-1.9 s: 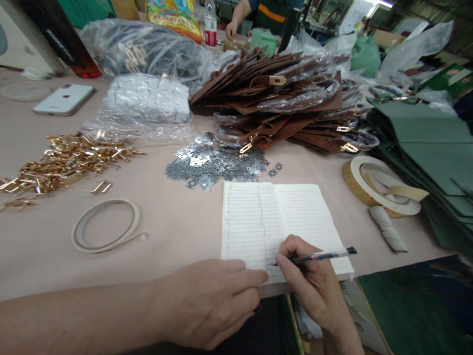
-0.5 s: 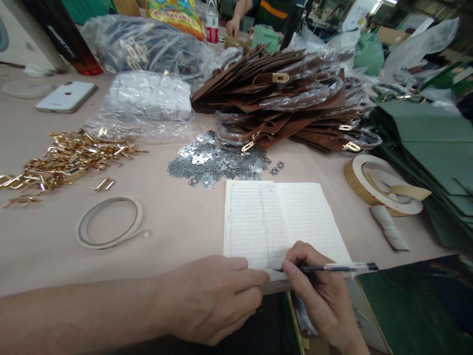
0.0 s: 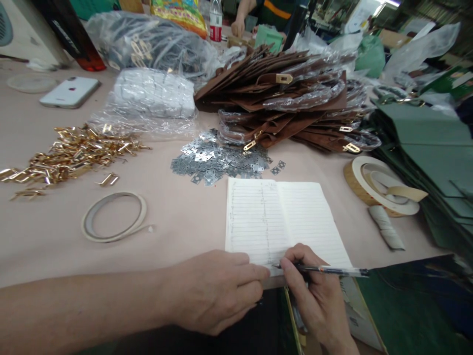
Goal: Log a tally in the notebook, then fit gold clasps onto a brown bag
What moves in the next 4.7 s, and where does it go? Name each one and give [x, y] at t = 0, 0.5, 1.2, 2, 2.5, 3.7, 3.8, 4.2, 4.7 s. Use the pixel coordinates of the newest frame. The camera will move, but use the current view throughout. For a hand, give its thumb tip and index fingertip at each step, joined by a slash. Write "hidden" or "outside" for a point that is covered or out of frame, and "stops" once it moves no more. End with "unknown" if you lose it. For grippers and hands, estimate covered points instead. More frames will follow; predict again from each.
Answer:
right hand: [285, 260]/[287, 276] [287, 261]/[289, 278] [283, 259]/[285, 274] [283, 259]/[284, 276] [293, 255]/[293, 267] [287, 258]/[287, 273] stops

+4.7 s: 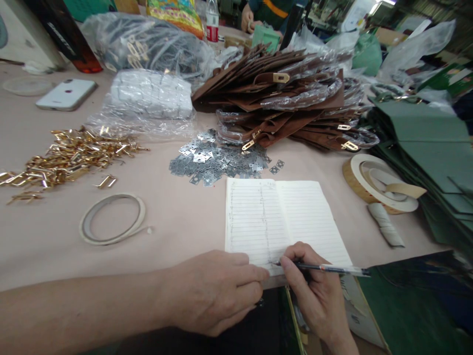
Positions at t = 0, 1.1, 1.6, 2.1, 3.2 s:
black and clear pen: [320, 267] [317, 265] [316, 262] [313, 259] [305, 237]
left hand: [254, 308]/[253, 303] [254, 305]/[247, 302] [251, 304]/[246, 301] [251, 304]/[246, 298] [248, 293]/[241, 292]
right hand: [286, 257]/[287, 273] [284, 255]/[284, 268] [283, 252]/[282, 260] [280, 249]/[278, 254] [276, 227]/[274, 233]

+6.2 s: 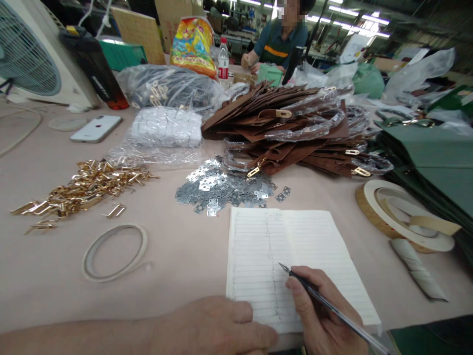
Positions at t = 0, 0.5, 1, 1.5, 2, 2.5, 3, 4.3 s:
black and clear pen: [327, 304] [333, 310] [335, 308] [336, 309] [335, 308] [331, 308] [328, 308] [326, 308]

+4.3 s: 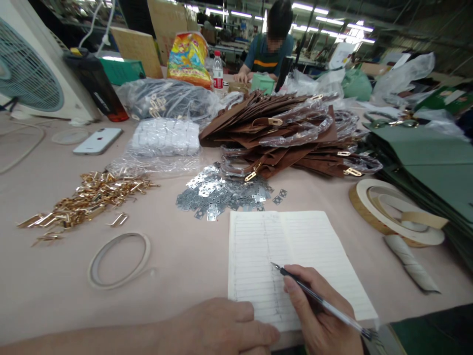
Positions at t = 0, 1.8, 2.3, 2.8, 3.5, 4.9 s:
black and clear pen: [318, 299] [317, 298] [318, 300] [318, 301] [324, 329] [321, 325]
right hand: [291, 282]/[285, 273] [290, 282]/[284, 272] [290, 284]/[284, 274] [290, 284]/[285, 275] [286, 318]/[286, 329] [284, 310]/[284, 323]

